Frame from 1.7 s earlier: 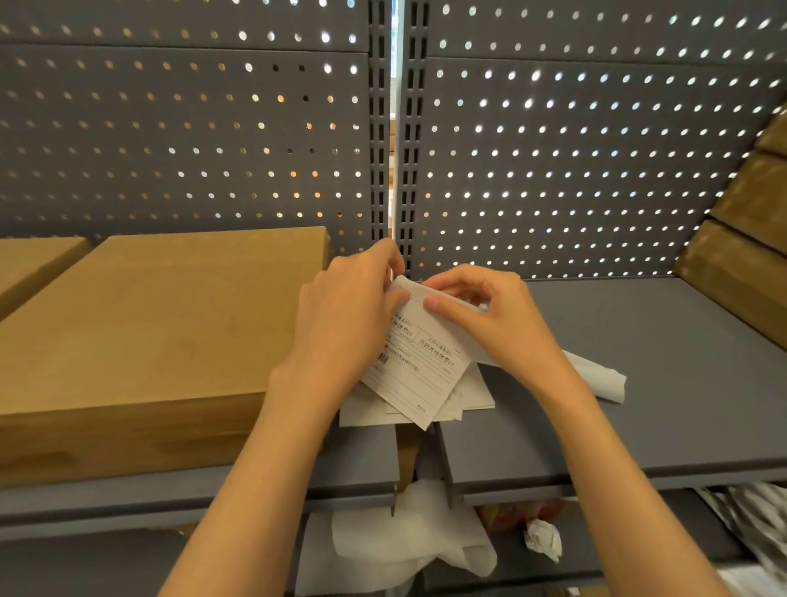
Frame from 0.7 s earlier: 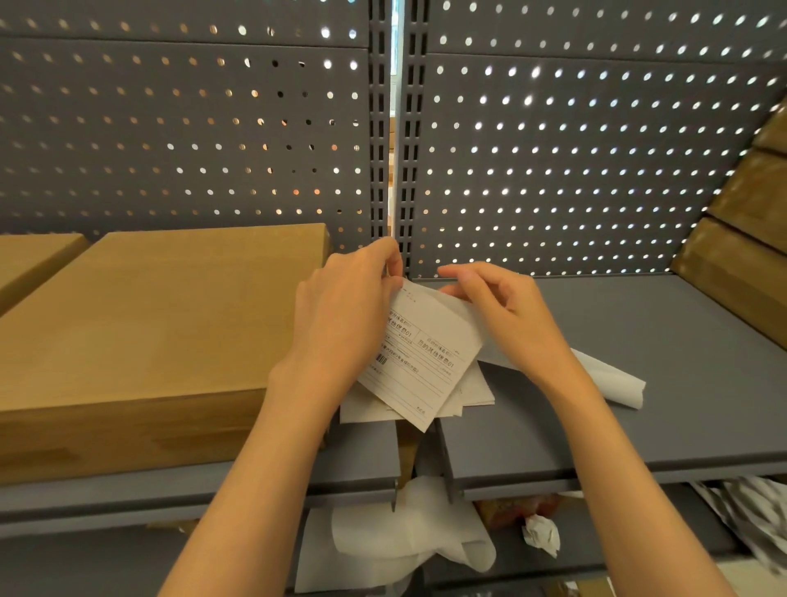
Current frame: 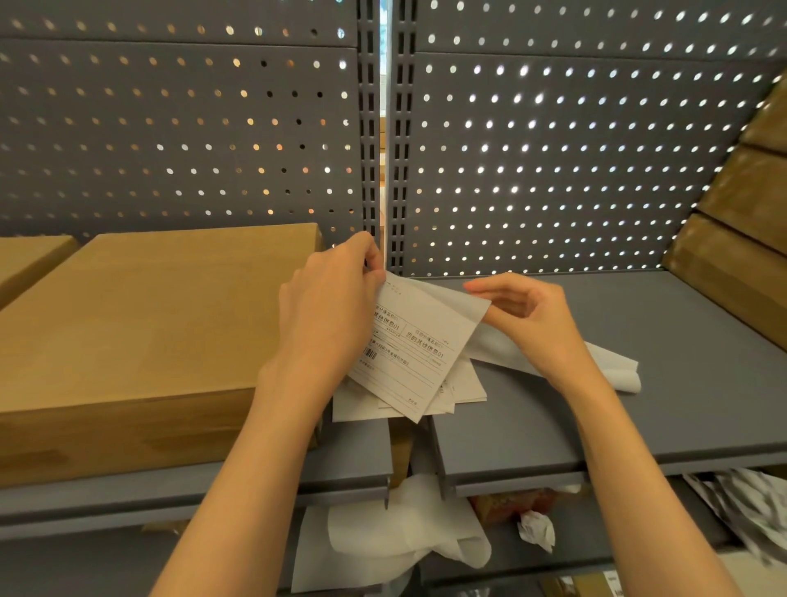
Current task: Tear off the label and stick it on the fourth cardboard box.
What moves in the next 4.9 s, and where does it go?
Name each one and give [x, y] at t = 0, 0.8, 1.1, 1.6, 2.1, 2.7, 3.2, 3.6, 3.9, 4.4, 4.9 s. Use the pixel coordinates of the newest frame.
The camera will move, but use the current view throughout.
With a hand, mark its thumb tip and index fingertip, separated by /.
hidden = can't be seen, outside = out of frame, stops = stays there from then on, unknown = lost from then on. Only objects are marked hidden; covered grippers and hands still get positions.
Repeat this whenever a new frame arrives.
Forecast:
white printed shipping label: [413, 345] [416, 328] [413, 320] [411, 291] [406, 267] [395, 247] [376, 237] [351, 227] [366, 234] [398, 248] [289, 242]
white label backing strip: [502, 348] [590, 363] [589, 362] [587, 357] [586, 355] [595, 361] [596, 362] [593, 359] [587, 354] [518, 316] [518, 316]
left hand: [372, 260]/[376, 268] [376, 251]/[376, 258] [375, 244]/[373, 251] [359, 224]/[360, 233] [344, 209]/[346, 215] [324, 191]/[326, 198] [302, 183]/[301, 188] [272, 174]/[272, 179] [298, 182]/[296, 178] [335, 187]/[337, 179] [203, 197]/[188, 172]
right hand: [467, 302]/[464, 288] [472, 311]/[465, 308] [471, 315]/[463, 312] [469, 322]/[466, 321] [476, 323]/[472, 322] [485, 322]/[482, 322] [488, 321]/[484, 323] [488, 325]/[479, 320] [513, 345]/[470, 313] [457, 248]/[448, 240] [360, 225]/[356, 221]

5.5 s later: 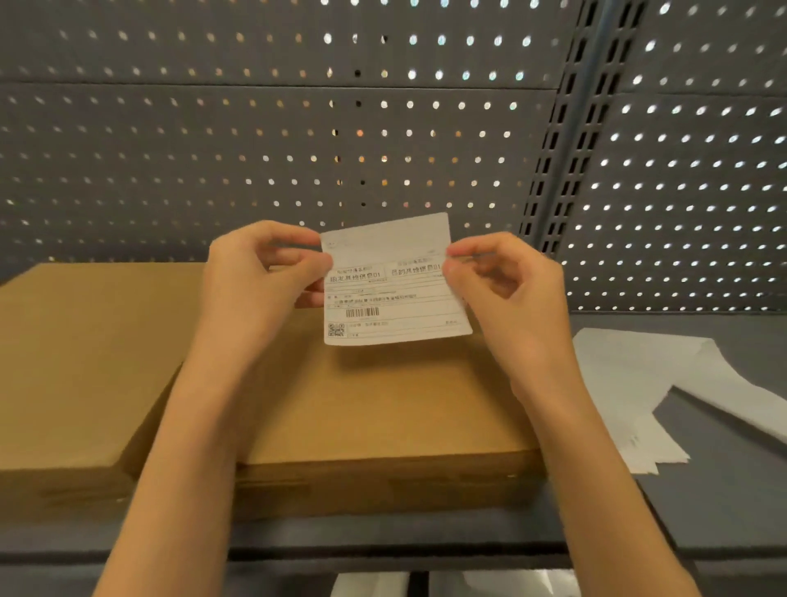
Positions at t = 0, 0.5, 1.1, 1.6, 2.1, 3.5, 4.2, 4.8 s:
white printed shipping label: [391, 281] [379, 314] [376, 331] [376, 332] [374, 329] [365, 335] [370, 322] [374, 337]
left hand: [325, 258]/[326, 242] [320, 287]/[307, 275] [321, 303]/[314, 290] [322, 301]/[316, 292] [329, 308]/[323, 298] [353, 318]/[356, 283] [361, 345]/[375, 295] [324, 352]/[329, 304]
right hand: [446, 257]/[446, 251] [433, 288]/[425, 278] [429, 301]/[417, 301] [430, 306]/[430, 320] [433, 306]/[430, 319] [373, 319]/[371, 294] [365, 346]/[359, 306] [411, 347]/[407, 308]

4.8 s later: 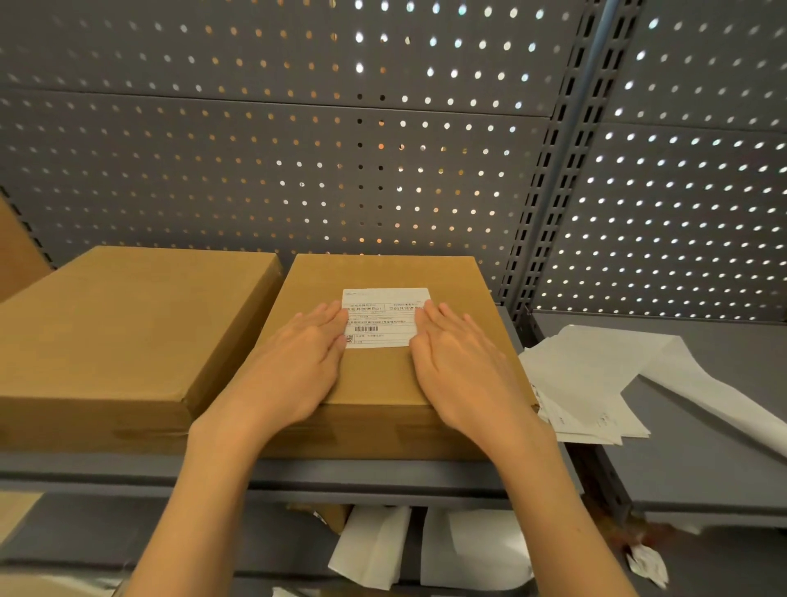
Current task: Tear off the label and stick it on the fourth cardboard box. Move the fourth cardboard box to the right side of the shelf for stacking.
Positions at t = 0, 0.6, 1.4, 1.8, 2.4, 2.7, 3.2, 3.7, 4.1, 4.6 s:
white printed shipping label: [384, 318] [384, 318] [384, 318] [384, 318] [389, 317] [392, 299] [402, 243] [534, 236] outside hidden
flat brown cardboard box: [384, 351] [384, 351] [384, 351] [384, 351] [386, 350] [387, 331] [392, 258] [516, 246] outside hidden
left hand: [346, 326]/[350, 289] [377, 348]/[387, 303] [336, 351]/[344, 308] [307, 330]/[289, 305] [306, 326]/[290, 324] [299, 310]/[286, 293] [286, 267]/[267, 225] [399, 251]/[376, 199] outside unknown
right hand: [419, 325]/[416, 295] [378, 354]/[372, 313] [442, 354]/[427, 319] [457, 335]/[460, 306] [459, 341]/[473, 326] [465, 328]/[488, 306] [490, 307]/[525, 254] [646, 333]/[713, 264] outside unknown

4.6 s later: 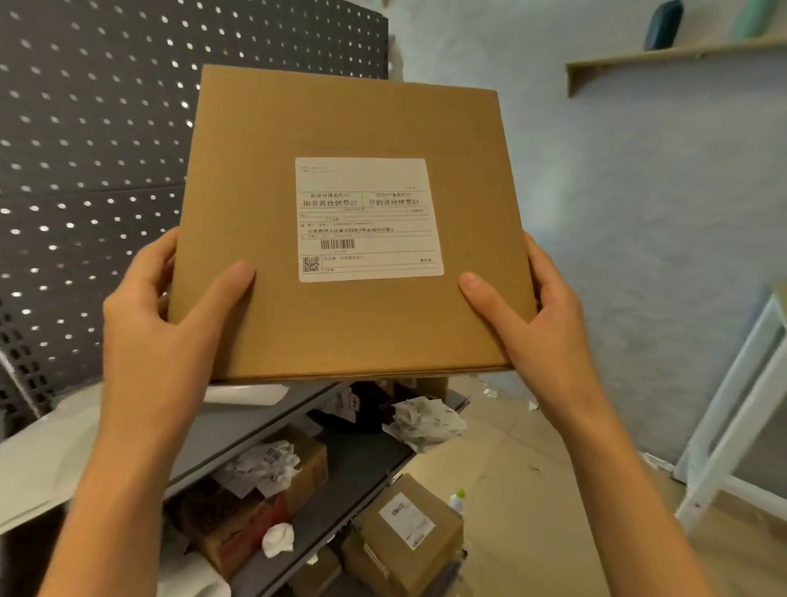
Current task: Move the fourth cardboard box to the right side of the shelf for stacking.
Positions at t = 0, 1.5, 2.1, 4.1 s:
white printed shipping label: [366, 219] [487, 93] [455, 79] [400, 116]
flat brown cardboard box: [354, 227] [482, 106] [455, 99] [404, 148]
left hand: [246, 257]/[204, 206] [445, 135]/[425, 84] [424, 110]/[392, 72] [343, 109]/[355, 127]
right hand: [466, 278]/[491, 219] [526, 120]/[520, 101] [498, 117]/[485, 90] [443, 116]/[428, 122]

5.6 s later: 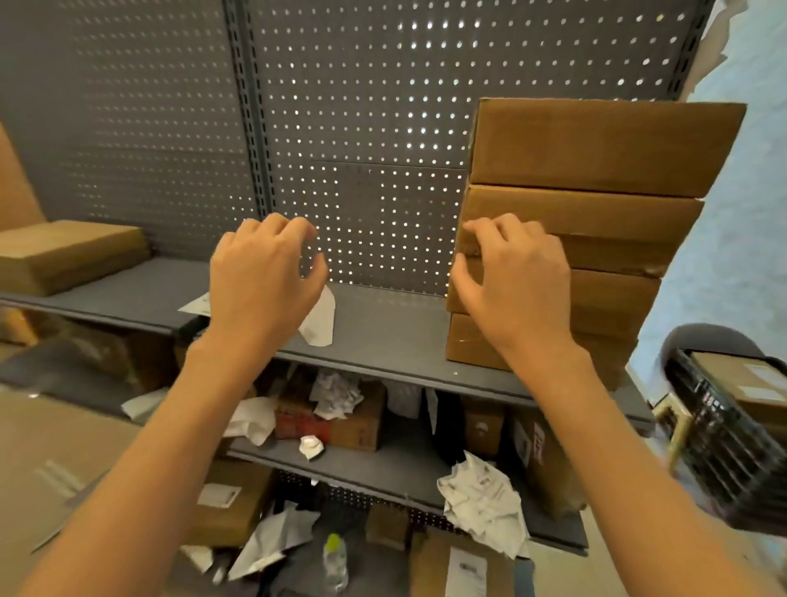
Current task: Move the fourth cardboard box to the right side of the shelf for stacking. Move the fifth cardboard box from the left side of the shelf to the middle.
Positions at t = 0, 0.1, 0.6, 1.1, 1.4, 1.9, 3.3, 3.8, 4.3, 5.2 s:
flat brown cardboard box: [64, 254] [64, 254] [64, 254] [64, 254] [64, 254] [64, 254] [49, 259] [43, 248] [78, 224] [137, 261]
left hand: [315, 250]/[303, 234] [282, 267]/[270, 250] [11, 313]/outside outside outside outside outside/[1, 237] outside/[3, 227] [18, 210]/[35, 203] [86, 249]/[99, 242]
right hand: [462, 251]/[469, 233] [431, 266]/[438, 251] [185, 295]/[191, 274] outside outside outside [31, 242]/[75, 239] [31, 233]/[70, 229] [80, 216]/[118, 207] [155, 257]/[188, 250]

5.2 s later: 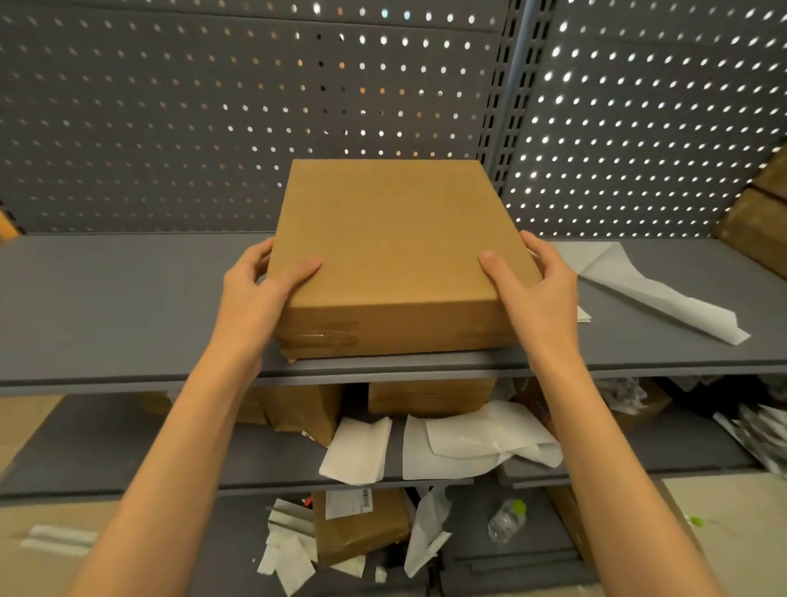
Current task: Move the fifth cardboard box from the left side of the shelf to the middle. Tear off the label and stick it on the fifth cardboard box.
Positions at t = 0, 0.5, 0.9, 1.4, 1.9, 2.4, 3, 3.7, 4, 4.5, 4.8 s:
white label backing strip: [615, 268] [615, 268] [615, 268] [615, 268] [615, 268] [624, 263] [650, 250] [635, 276] [703, 270] [691, 282] [688, 279]
white printed shipping label: hidden hidden hidden hidden hidden hidden [590, 239] [609, 242] [609, 224] [584, 227] [583, 234]
left hand: [314, 250]/[290, 227] [323, 256]/[302, 242] [350, 242]/[316, 202] [493, 228]/[476, 197] [521, 231]/[508, 207] [567, 239]/[548, 221] [567, 225]/[571, 200] [586, 227]/[579, 217] [592, 201]/[572, 196] [558, 192]/[553, 192] [552, 201]/[548, 200]
right hand: [488, 248]/[516, 225] [491, 253]/[510, 230] [552, 236]/[550, 222] [533, 279]/[554, 248] [542, 282]/[542, 255] [531, 300]/[530, 273] [573, 270]/[581, 216] [638, 203]/[632, 186] [638, 205]/[616, 195] [596, 225]/[588, 217] [592, 232]/[591, 223]

